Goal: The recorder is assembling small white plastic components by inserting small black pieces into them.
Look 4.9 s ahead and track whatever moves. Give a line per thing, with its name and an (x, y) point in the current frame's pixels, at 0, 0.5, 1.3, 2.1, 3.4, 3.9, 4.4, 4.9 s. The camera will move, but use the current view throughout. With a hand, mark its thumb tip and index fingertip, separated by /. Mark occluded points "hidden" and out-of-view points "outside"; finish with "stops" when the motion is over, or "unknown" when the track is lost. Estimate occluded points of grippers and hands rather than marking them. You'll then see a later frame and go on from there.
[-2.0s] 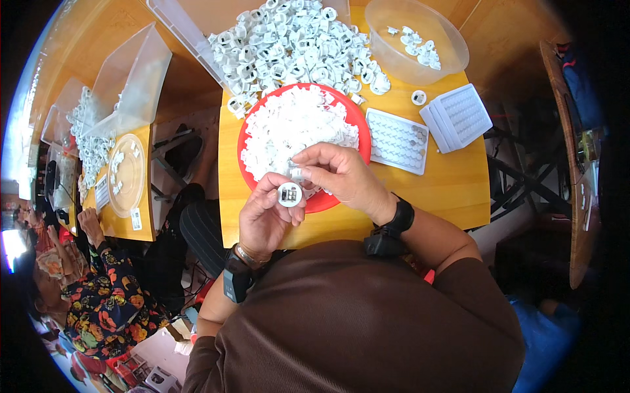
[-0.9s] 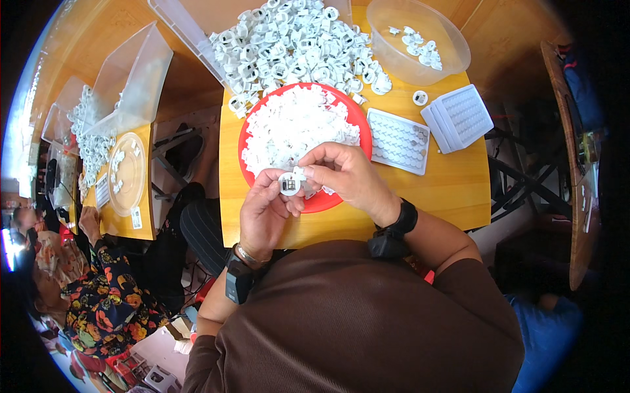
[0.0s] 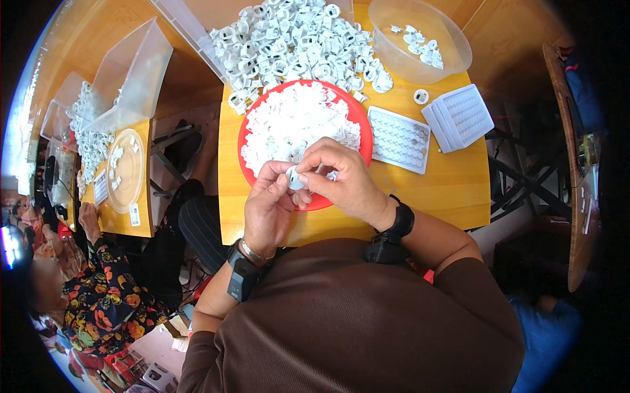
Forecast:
left hand: (280, 174)/(293, 168) (291, 178)/(299, 160) (295, 190)/(298, 157) (291, 186)/(296, 163) (222, 207)/(215, 186) (231, 207)/(219, 189) (233, 208)/(220, 190) (246, 211)/(226, 189)
right hand: (306, 175)/(305, 169) (307, 172)/(309, 161) (309, 171)/(310, 164) (307, 175)/(307, 169) (497, 126)/(499, 121) (477, 173)/(486, 161) (482, 172)/(489, 162) (489, 165)/(494, 159)

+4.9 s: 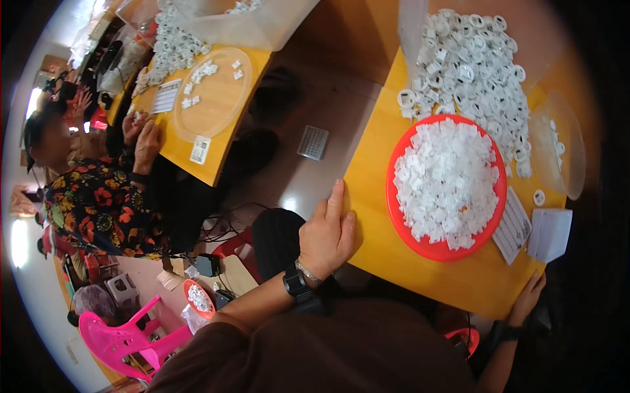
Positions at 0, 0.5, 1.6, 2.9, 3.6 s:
left hand: (348, 217)/(337, 183) (343, 205)/(335, 175) (329, 161)/(321, 134) (204, 239)/(204, 233) (210, 251)/(210, 247)
right hand: (537, 274)/(541, 270) (529, 278)/(533, 272) (529, 258)/(533, 261) (519, 302)/(529, 298) (451, 302)/(463, 288)

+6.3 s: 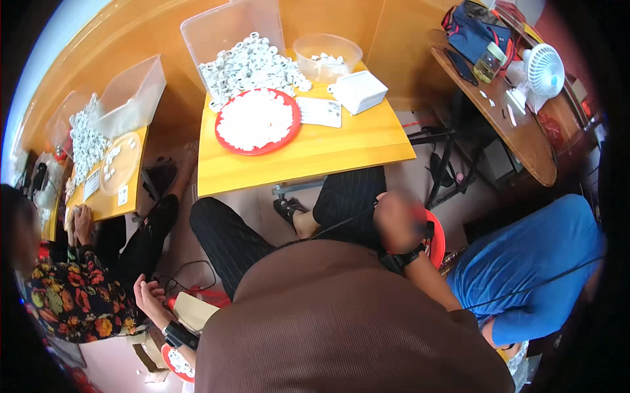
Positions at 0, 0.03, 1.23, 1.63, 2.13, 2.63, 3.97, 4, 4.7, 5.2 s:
black cable: (354, 217) (354, 217) (377, 193) (427, 202) (428, 192) (418, 209) (427, 209) (427, 210) (428, 179) hidden
left hand: (140, 281)/(141, 273) (140, 282)/(141, 275) (205, 188)/(210, 180) (279, 136)/(284, 132) (208, 128)/(212, 124) (187, 172)/(182, 165) (218, 166)/(210, 160) (217, 167)/(210, 161) (218, 173)/(210, 163) (201, 171)/(191, 160)
right hand: (379, 205)/(381, 199) (379, 205)/(381, 199) (397, 177)/(401, 170) (449, 184)/(453, 179) (438, 182)/(444, 179) (430, 194)/(435, 190) (433, 192)/(436, 189) (432, 193)/(435, 190) (432, 164)/(433, 159) (476, 109)/(477, 105)

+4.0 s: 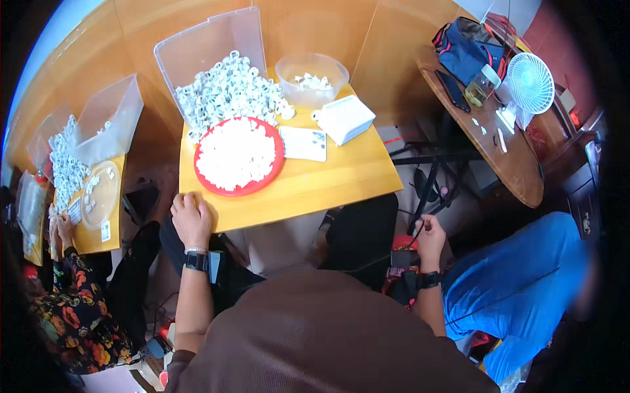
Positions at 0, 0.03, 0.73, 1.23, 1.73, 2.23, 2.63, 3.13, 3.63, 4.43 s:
black cable: (413, 239) (413, 239) (414, 208) hidden hidden hidden hidden hidden hidden hidden
left hand: (199, 203)/(191, 196) (199, 204)/(191, 196) (200, 210)/(191, 200) (182, 209)/(171, 197) (110, 266)/(97, 258) (117, 276)/(103, 267) (118, 276)/(103, 267) (131, 205)/(121, 192) (138, 245)/(132, 235) (212, 206)/(208, 191)
right hand: (419, 222)/(423, 218) (418, 222)/(421, 219) (419, 194)/(420, 188) (469, 143)/(469, 138) (551, 152)/(555, 150) (545, 166)/(550, 164) (552, 192)/(557, 188) (535, 173)/(539, 164) (539, 195)/(541, 187) (372, 168)/(371, 164)

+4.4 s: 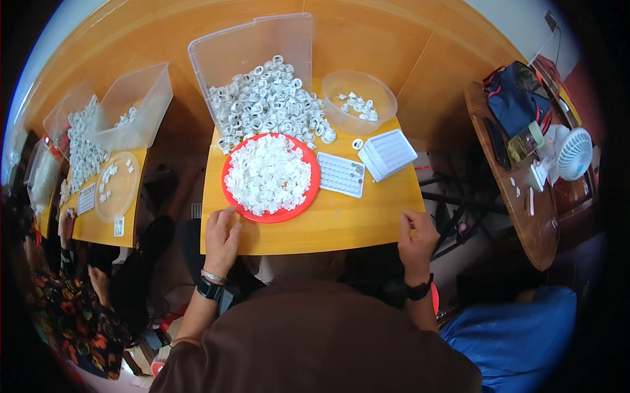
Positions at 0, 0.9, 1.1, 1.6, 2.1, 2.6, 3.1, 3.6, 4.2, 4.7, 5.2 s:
red plastic bowl of white parts: (271, 178) (268, 178) (259, 184) (244, 197) (249, 196) (248, 196) (244, 185) (246, 181) (235, 184) (251, 175) (260, 174)
round white plastic socket: hidden hidden hidden hidden hidden hidden hidden hidden (296, 183) (304, 191) (324, 212)
left hand: (236, 226)/(233, 210) (235, 223)/(235, 209) (222, 223)/(223, 211) (201, 228)/(204, 219) (203, 227)/(207, 217) (199, 221)/(204, 214) (193, 192)/(199, 185) (210, 207)/(211, 194) (196, 205)/(199, 195) (216, 200)/(218, 189) (297, 205)/(308, 200)
right hand: (407, 217)/(407, 213) (366, 211)/(367, 208) (366, 211)/(367, 208) (359, 187)/(359, 181) (228, 146)/(223, 146) (253, 147)/(251, 150) (293, 144)/(288, 142) (371, 201)/(370, 198) (322, 202)/(323, 189) (304, 194)/(308, 189) (327, 215)/(333, 202)

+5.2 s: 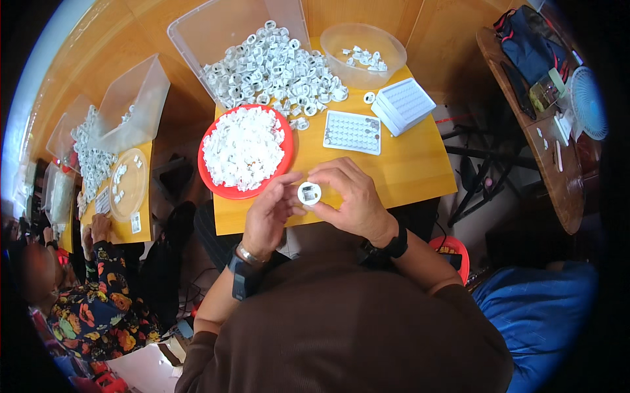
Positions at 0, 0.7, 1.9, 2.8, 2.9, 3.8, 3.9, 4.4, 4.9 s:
round white plastic socket: (309, 194) (321, 206) (319, 205) (313, 211) (305, 206) (292, 201) (293, 203) (301, 209) (311, 216)
small dark insert piece: hidden hidden hidden hidden hidden (366, 134) (351, 150) (304, 205) (316, 213)
left hand: (279, 186)/(297, 177) (304, 203)/(316, 191) (302, 205)/(317, 195) (297, 202)/(308, 199) (293, 203)/(303, 199) (277, 200)/(289, 195) (278, 201)/(290, 196) (288, 204)/(299, 201) (301, 209)/(309, 209)
right hand: (313, 197)/(318, 180) (324, 219)/(321, 193) (321, 217)/(318, 194) (317, 217)/(305, 200) (327, 201)/(318, 184) (368, 142)/(367, 138) (357, 154)/(354, 150) (312, 204)/(309, 201) (315, 211)/(318, 206)

